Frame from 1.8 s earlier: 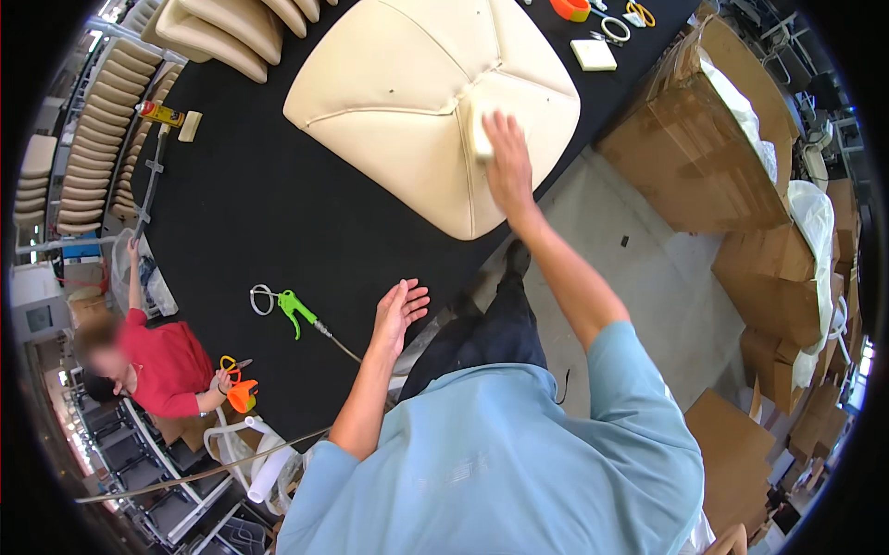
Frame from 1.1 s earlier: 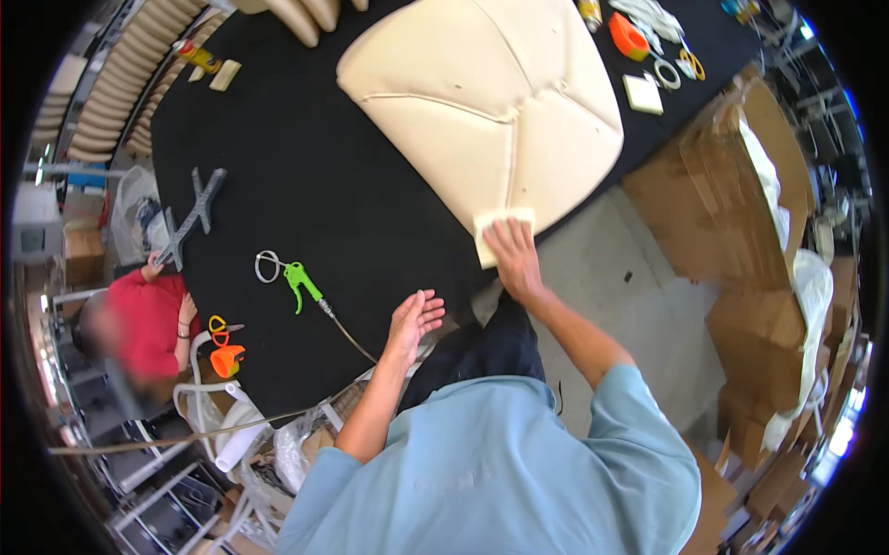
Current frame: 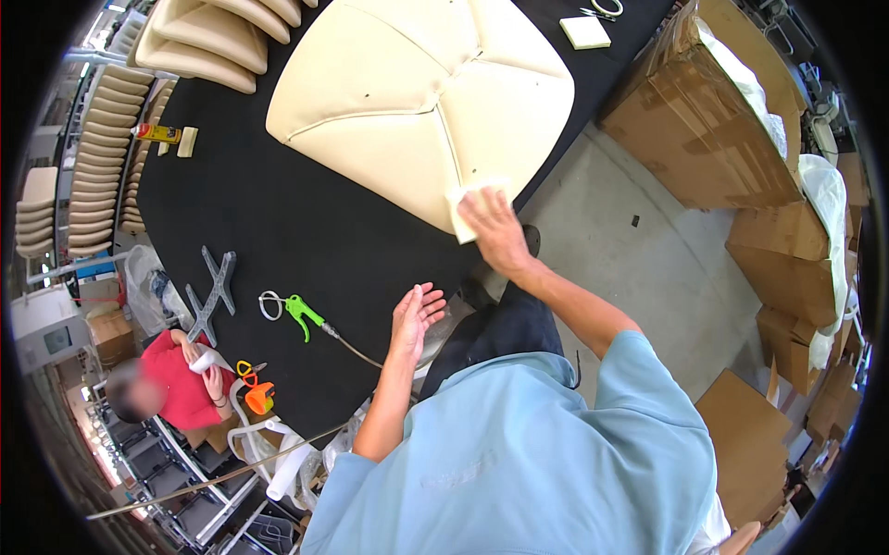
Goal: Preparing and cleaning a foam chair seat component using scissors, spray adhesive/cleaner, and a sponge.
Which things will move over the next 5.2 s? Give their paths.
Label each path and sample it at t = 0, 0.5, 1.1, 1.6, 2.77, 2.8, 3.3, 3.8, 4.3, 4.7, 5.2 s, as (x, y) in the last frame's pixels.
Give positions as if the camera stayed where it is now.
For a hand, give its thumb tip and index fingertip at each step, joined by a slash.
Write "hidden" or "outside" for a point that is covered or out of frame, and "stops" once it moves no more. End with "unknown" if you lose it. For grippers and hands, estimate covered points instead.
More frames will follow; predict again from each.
cream upholstered chair seat: (424, 94) (424, 94) (424, 94) (418, 91) (438, 56) (437, 56) (446, 52) (448, 44) (441, 22) (446, 21) (421, 80)
pale yellow sponge: (475, 208) (482, 220) (473, 135) outside (491, 176) (462, 204) (517, 138) (459, 237) (461, 156) outside outside
left hand: (415, 285)/(431, 285) (422, 281)/(437, 281) (416, 219)/(418, 217) (414, 217)/(421, 214) (411, 138)/(409, 150) (412, 138)/(412, 150) (373, 122)/(424, 112) (387, 108)/(436, 95) (359, 129)/(454, 96) (374, 114)/(435, 95) (379, 192)/(399, 183)
right hand: (492, 212)/(476, 185) (486, 229)/(464, 206) (488, 152)/(465, 121) (452, 12)/outside (500, 190)/(484, 155) (498, 196)/(480, 163) (527, 161)/(516, 128) (475, 249)/(476, 208) (495, 172)/(443, 154) (324, 4)/outside outside

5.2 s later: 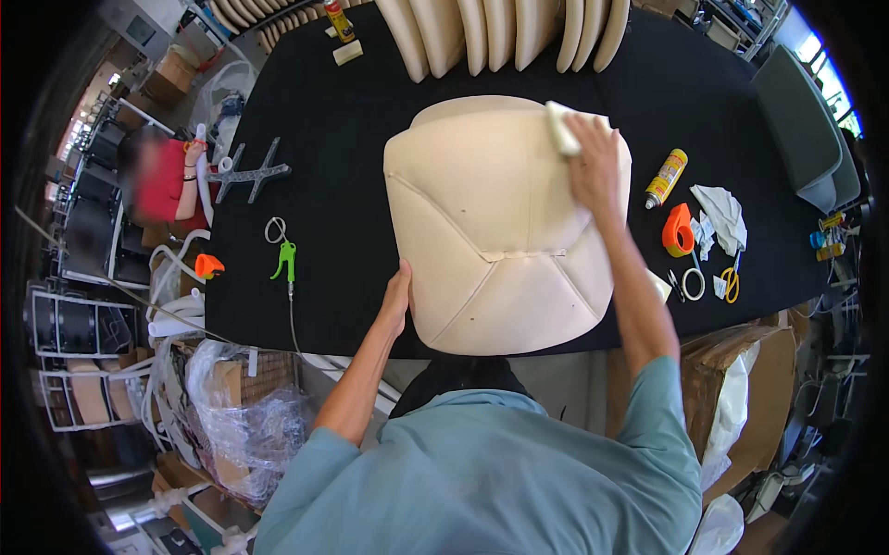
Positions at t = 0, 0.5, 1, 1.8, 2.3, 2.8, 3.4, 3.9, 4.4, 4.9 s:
cream upholstered chair seat: (503, 225) (502, 225) (498, 222) (502, 221) (494, 224) (507, 208) (503, 95) (456, 107) (467, 103) (477, 137)
pale yellow sponge: (572, 130) (617, 177) (561, 128) (572, 263) (598, 178) (621, 222) (684, 164) (669, 181) (344, 288) outside
left hand: (404, 259)/(424, 262) (398, 183)/(415, 188) (410, 184)/(422, 189) (391, 186)/(403, 189) (370, 194)/(381, 195) (367, 174)/(383, 181) (265, 217)/(271, 179) (400, 336)/(370, 285) (444, 353)/(426, 287) (448, 374)/(436, 344)
right hand: (564, 161)/(555, 126) (596, 208)/(607, 170) (555, 166)/(552, 123) (578, 286)/(582, 245) (603, 200)/(607, 167) (617, 218)/(609, 213) (671, 173)/(661, 155) (661, 199)/(669, 168) (393, 310)/(323, 286) outside

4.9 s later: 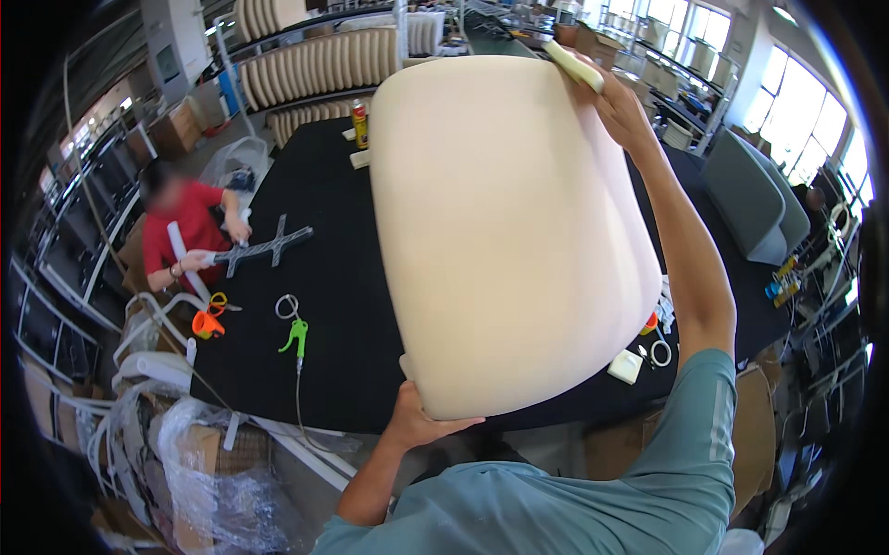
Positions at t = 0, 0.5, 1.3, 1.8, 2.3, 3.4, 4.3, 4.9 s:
cream upholstered chair seat: (507, 233) (491, 224) (508, 226) (503, 229) (492, 229) (481, 232) (487, 234) (482, 225)
pale yellow sponge: (574, 67) (608, 277) (428, 334) (445, 107) (532, 57) (533, 294) (565, 147) (637, 250)
left hand: (480, 418)/(471, 392) (439, 400)/(413, 368) (471, 416)/(444, 380) (469, 392)/(446, 364) (432, 396)/(400, 358) (418, 427)/(373, 368) (420, 401)/(371, 344) (409, 348)/(380, 309)
right hand: (586, 87)/(572, 57) (614, 296)/(603, 254) (457, 315)/(402, 309) (461, 238)/(410, 209) (534, 74)/(526, 41) (551, 320)/(524, 292) (567, 194)/(556, 143) (629, 263)/(634, 244)

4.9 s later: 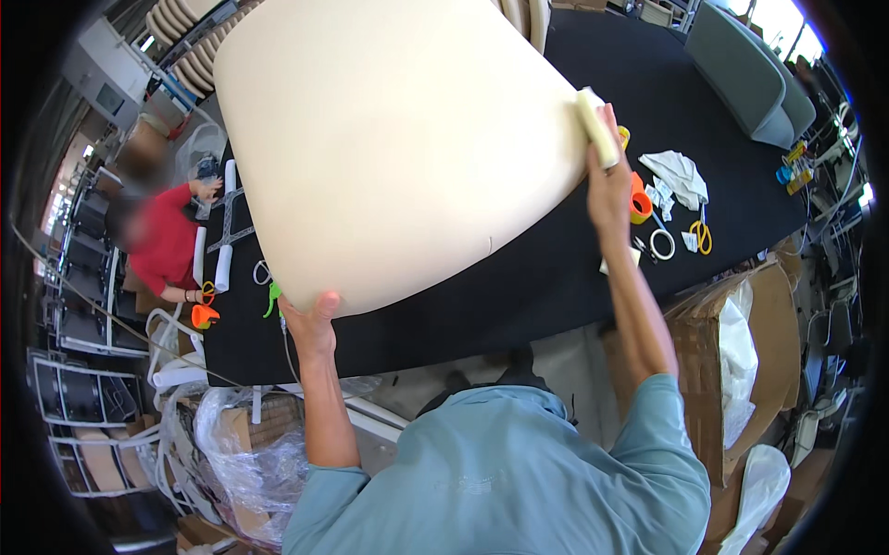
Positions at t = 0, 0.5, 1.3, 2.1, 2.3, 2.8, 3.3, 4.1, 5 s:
cream upholstered chair seat: (389, 139) (395, 142) (369, 125) (393, 138) (389, 135) (371, 135) (364, 138) (374, 146) (363, 152)
pale yellow sponge: (597, 128) (550, 171) (341, 288) outside outside (567, 146) (431, 248) (441, 276) (506, 188)
left hand: (331, 293)/(309, 257) (384, 302)/(360, 266) (367, 262)/(365, 228) (425, 331)/(407, 306) (405, 329)/(383, 299) (353, 333)/(322, 285) (325, 319)/(301, 276) (327, 336)/(289, 285) (313, 321)/(281, 272)
right hand: (590, 144)/(592, 120) (533, 193)/(538, 151) (365, 306)/(318, 295) outside outside/(467, 1) (556, 159)/(569, 131) (453, 247)/(426, 212) (453, 270)/(458, 237) (491, 199)/(516, 161)

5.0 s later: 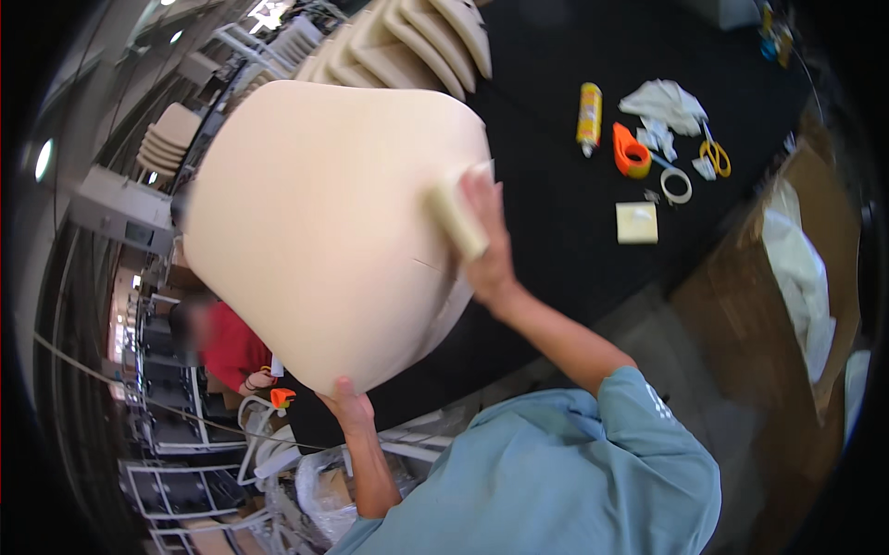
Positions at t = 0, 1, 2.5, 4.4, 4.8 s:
cream upholstered chair seat: (340, 229) (347, 232) (361, 229) (375, 253) (464, 222)
pale yellow sponge: (460, 214) (274, 270) (303, 51) (660, 133) (660, 133)
left hand: (339, 380)/(313, 347) (430, 395)/(407, 372) (378, 415)/(359, 377) (351, 383)/(326, 376) (523, 316)/(499, 279)
right hand: (454, 229)/(456, 186) (314, 259)/(269, 267) (309, 60)/(313, 62) (457, 154)/(466, 185) (499, 122)/(503, 122)

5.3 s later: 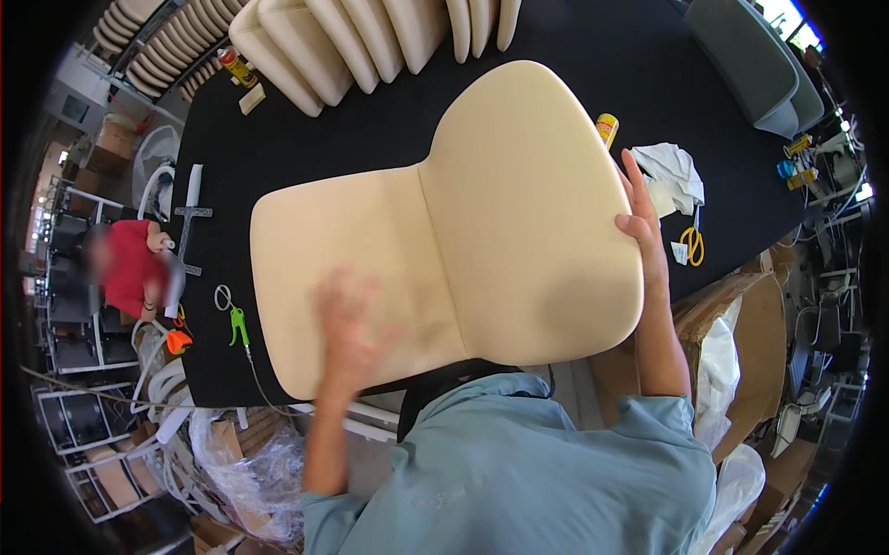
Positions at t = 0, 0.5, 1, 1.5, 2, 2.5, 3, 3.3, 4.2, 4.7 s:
cream upholstered chair seat: (447, 253) (440, 259) (336, 277) (321, 289) (323, 287) (315, 283) (311, 282) (314, 280) stops
pale yellow sponge: (594, 279) (594, 279) (594, 279) (594, 279) (539, 199) (409, 161) (425, 233) (397, 151) (460, 173) (400, 163)
left hand: (402, 330)/(370, 274) (265, 308)/(271, 300) (158, 358)/(164, 343) (151, 339)/(147, 324) (165, 352)/(160, 334) (174, 363)/(161, 346) (171, 376)/(154, 361) (174, 366)/(159, 351) (167, 365)/(158, 351) (170, 357)/(160, 343)
right hand: (624, 219)/(622, 155) (645, 210)/(638, 202) (485, 231)/(495, 209) (599, 304)/(618, 303) (544, 213)/(556, 195) (419, 183)/(409, 146) (444, 246)/(418, 224) (400, 172)/(387, 147) (473, 195)/(461, 165) (408, 193)/(390, 166)

